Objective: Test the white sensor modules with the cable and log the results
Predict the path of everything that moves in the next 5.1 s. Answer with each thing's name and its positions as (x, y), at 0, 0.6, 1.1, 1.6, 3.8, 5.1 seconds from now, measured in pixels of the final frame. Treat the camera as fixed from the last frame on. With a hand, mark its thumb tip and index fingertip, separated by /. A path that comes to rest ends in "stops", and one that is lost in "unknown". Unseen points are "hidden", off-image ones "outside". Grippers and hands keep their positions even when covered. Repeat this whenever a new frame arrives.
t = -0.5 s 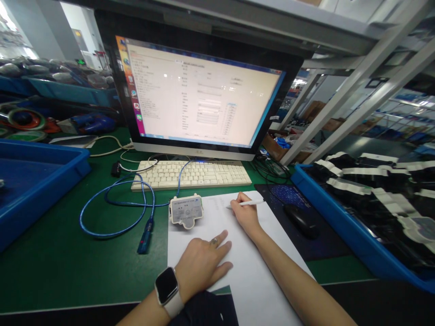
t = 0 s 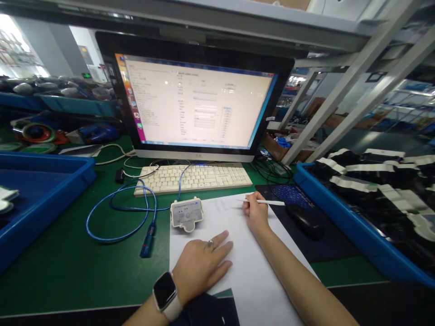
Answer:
white sensor module: (187, 214) (184, 213) outside outside hidden outside
white sensor module: hidden hidden hidden hidden (358, 151) (186, 222)
white pen: (262, 202) (264, 201) (260, 199) (256, 197) (238, 196) (238, 196)
left hand: (227, 262)/(230, 245) (181, 226)/(178, 201) outside outside (196, 255)/(199, 236) (186, 249)/(169, 227)

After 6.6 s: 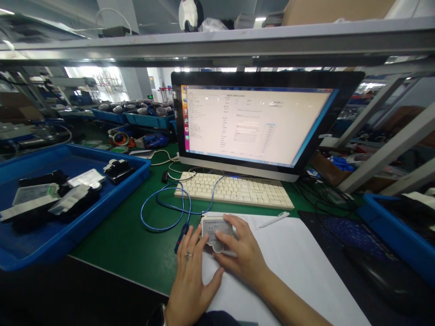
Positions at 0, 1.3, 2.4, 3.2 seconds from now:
left hand: (214, 263)/(208, 236) (216, 263)/(208, 236) (215, 264)/(210, 239) (198, 262)/(191, 231)

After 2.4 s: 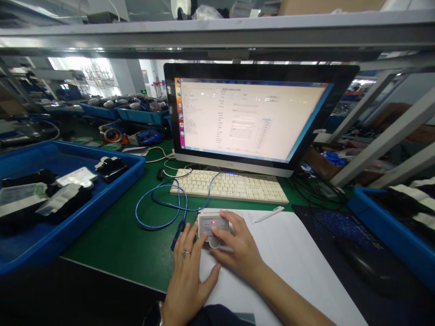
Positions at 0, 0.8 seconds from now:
left hand: (212, 260)/(207, 235) (195, 259)/(187, 229)

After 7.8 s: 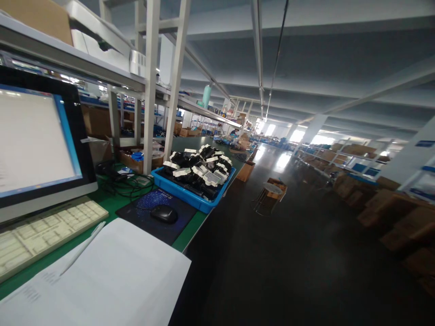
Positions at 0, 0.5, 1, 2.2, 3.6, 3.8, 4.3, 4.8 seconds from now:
white pen: (83, 248) (83, 248) (93, 242) (79, 252) stops

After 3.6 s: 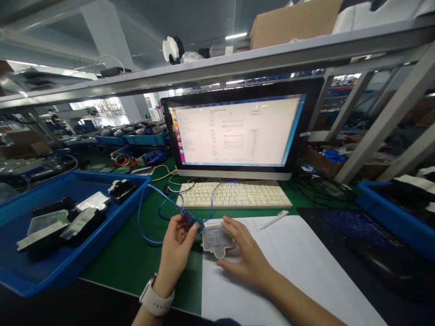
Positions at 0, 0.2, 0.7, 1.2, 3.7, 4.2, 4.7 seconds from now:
blue cable with probe: (192, 221) (198, 220) (202, 221) (206, 227) hidden (215, 239) (184, 227)
left hand: (197, 226)/(189, 218) (201, 228)/(195, 216) (205, 228)/(202, 215) (206, 235)/(207, 225) unknown

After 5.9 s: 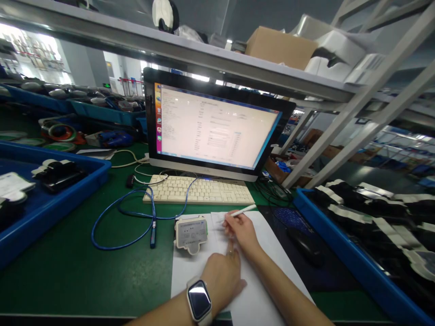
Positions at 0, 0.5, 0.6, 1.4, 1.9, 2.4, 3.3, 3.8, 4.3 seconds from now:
white pen: (241, 212) (243, 226) (244, 226) (242, 225) (244, 225) (243, 225) (256, 223) stops
left hand: (243, 281)/(235, 249) (243, 285)/(233, 245) (243, 285)/(231, 245) (244, 283)/(231, 244) (245, 283)/(231, 244) (246, 283)/(232, 244) (229, 256)/(226, 241) (228, 258)/(229, 243) (229, 259)/(230, 243)
right hand: (227, 213)/(228, 216) (226, 219)/(232, 226) (227, 220)/(233, 228) (227, 221)/(234, 229) (229, 222)/(234, 229) (229, 222)/(236, 228) (236, 215)/(236, 220) stops

